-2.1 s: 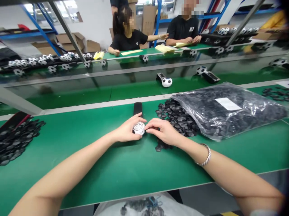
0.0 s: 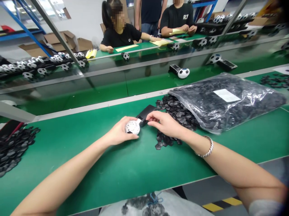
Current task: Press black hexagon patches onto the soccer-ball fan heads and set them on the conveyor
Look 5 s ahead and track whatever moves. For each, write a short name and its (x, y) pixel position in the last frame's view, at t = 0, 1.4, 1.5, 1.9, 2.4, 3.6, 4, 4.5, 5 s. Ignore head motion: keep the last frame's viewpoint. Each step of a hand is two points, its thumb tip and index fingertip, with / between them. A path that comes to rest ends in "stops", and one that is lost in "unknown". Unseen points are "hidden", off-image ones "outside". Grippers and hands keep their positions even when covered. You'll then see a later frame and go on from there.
soccer-ball handheld fan: (134, 126) (131, 122) (128, 122) (129, 116) (131, 118) (130, 71) stops
left hand: (137, 137)/(137, 120) (130, 118)/(132, 116) (124, 112)/(131, 117) (124, 113)/(122, 111) (127, 116)/(123, 112) (139, 138)/(136, 121) (136, 136)/(135, 121) (141, 140)/(136, 121) (141, 141)/(136, 122)
right hand: (149, 122)/(148, 122) (145, 124)/(144, 112) (149, 119)/(146, 108) (146, 126)/(145, 113) (142, 134)/(141, 116) (135, 112)/(134, 104) (155, 144)/(152, 140) (153, 128)/(151, 126) (155, 128)/(151, 125)

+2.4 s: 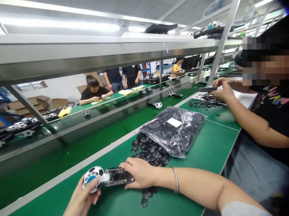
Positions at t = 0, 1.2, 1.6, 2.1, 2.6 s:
soccer-ball handheld fan: (103, 179) (98, 131) stops
left hand: (101, 176)/(99, 172) (123, 203)/(117, 175) (120, 200)/(116, 177) (125, 204)/(117, 176) (125, 206)/(117, 177)
right hand: (126, 193)/(120, 168) (112, 165)/(111, 155) (142, 201)/(138, 197) (135, 177)/(133, 175) (137, 177)/(133, 174)

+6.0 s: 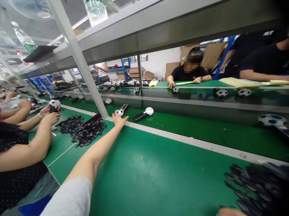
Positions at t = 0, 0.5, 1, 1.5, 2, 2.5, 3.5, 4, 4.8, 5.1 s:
soccer-ball handheld fan: (121, 111) (124, 109) (170, 152) (192, 182) (196, 185) (197, 189) (195, 190) (195, 193) (200, 193) (199, 191)
black hexagon patch: hidden hidden hidden (209, 197) (203, 199) (198, 201) (186, 190) (182, 189) hidden hidden
left hand: (128, 116)/(116, 110) (127, 110)/(122, 107) (182, 167)/(175, 143) (192, 205)/(193, 170) (201, 205)/(197, 172) (191, 197)/(198, 174) (178, 179)/(202, 178) (185, 198)/(205, 181) (205, 213)/(203, 180) (203, 209)/(202, 181)

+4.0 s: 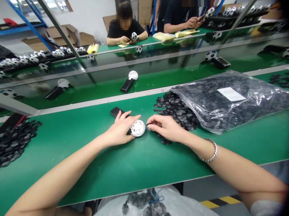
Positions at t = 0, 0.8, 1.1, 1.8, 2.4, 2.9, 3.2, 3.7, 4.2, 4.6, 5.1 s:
soccer-ball handheld fan: (137, 128) (137, 126) (137, 126) (135, 127) (135, 130) (134, 130) (135, 129) (135, 130) (132, 129) (129, 130) (127, 125)
left hand: (133, 135)/(142, 117) (143, 134)/(141, 118) (142, 133)/(141, 119) (139, 136)/(140, 120) (140, 139)/(145, 124) (144, 140)/(146, 124) (142, 136)/(147, 123) (146, 142)/(141, 123) (136, 137)/(140, 122) (137, 138)/(142, 122) (139, 133)/(140, 122)
right hand: (149, 126)/(147, 127) (143, 132)/(144, 126) (141, 130)/(142, 123) (149, 126)/(145, 124) (144, 133)/(143, 134) (142, 135)/(143, 134) (141, 135)/(146, 132) (159, 112)/(160, 112) (149, 125)/(145, 126) (142, 133)/(141, 133) (137, 130)/(141, 123)

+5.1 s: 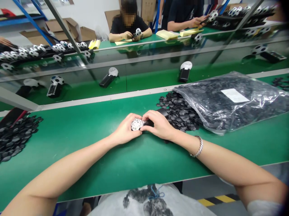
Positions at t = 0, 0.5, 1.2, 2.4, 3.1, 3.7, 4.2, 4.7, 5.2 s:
soccer-ball handheld fan: (138, 124) (140, 77) (213, 65) stops
soccer-ball handheld fan: (111, 75) (111, 75) (122, 82) (139, 122) (139, 122) (139, 122) (140, 124) stops
black hexagon patch: hidden hidden hidden (148, 123) (146, 126) (143, 127) (141, 130) (134, 129) (134, 129)
left hand: (141, 132)/(143, 121) (121, 84)/(116, 82) (116, 95)/(113, 88) (138, 130)/(137, 113) (138, 130)/(137, 113) (142, 129)/(140, 113) (136, 130)/(141, 115) (128, 126)/(143, 116) (133, 132)/(143, 115)
right hand: (140, 129)/(144, 122) (143, 88)/(146, 84) (155, 105)/(154, 102) (152, 123)/(146, 122) (150, 126)/(146, 125) (146, 127)/(147, 127) (155, 122)/(156, 119) (157, 124)/(155, 125) (149, 129)/(147, 127)

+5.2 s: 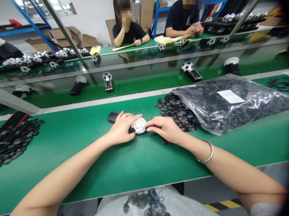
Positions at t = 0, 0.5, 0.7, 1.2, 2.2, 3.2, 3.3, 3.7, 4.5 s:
left hand: (133, 132)/(142, 116) (145, 137)/(143, 116) (146, 136)/(143, 116) (144, 133)/(143, 117) (147, 135)/(143, 117) (145, 132)/(142, 119) (145, 131)/(143, 119) (144, 135)/(142, 119) (145, 135)/(142, 118)
right hand: (148, 130)/(146, 127) (147, 130)/(143, 132) (147, 131)/(143, 137) (144, 129)/(141, 121) (145, 131)/(143, 132) (143, 128)/(141, 120) (144, 130)/(141, 121) (145, 132)/(142, 132) (144, 131)/(145, 131)

